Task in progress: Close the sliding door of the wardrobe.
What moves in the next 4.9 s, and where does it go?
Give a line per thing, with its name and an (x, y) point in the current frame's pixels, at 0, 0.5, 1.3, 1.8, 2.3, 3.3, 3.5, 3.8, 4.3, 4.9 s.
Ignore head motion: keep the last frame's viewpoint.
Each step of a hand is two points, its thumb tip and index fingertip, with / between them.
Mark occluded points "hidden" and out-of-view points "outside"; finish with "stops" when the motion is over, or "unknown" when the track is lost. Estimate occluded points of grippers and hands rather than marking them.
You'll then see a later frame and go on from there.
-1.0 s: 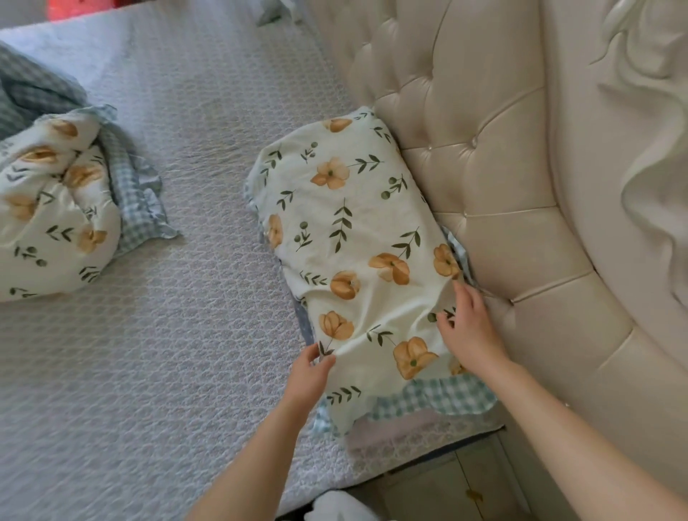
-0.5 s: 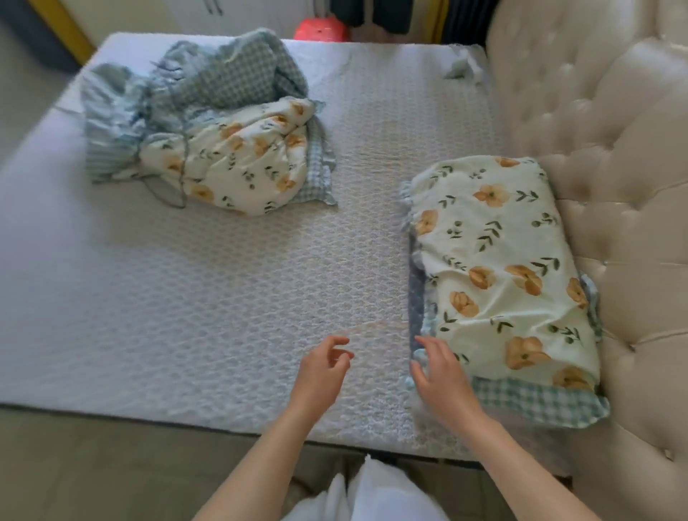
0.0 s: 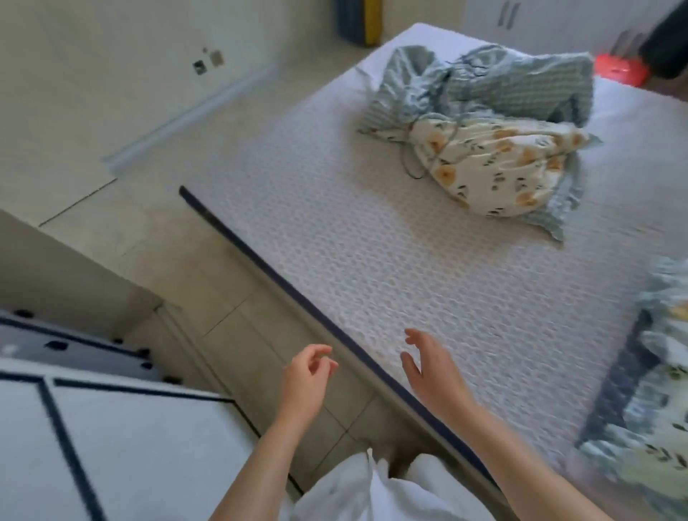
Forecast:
white sliding wardrobe door with black trim: (97, 457) (97, 457) (97, 457) outside outside outside outside outside outside outside
left hand: (324, 360)/(334, 352) (179, 371)/(184, 354) outside outside outside outside outside outside outside outside
right hand: (401, 351)/(405, 328) (235, 334)/(228, 318) outside outside outside outside outside outside outside outside

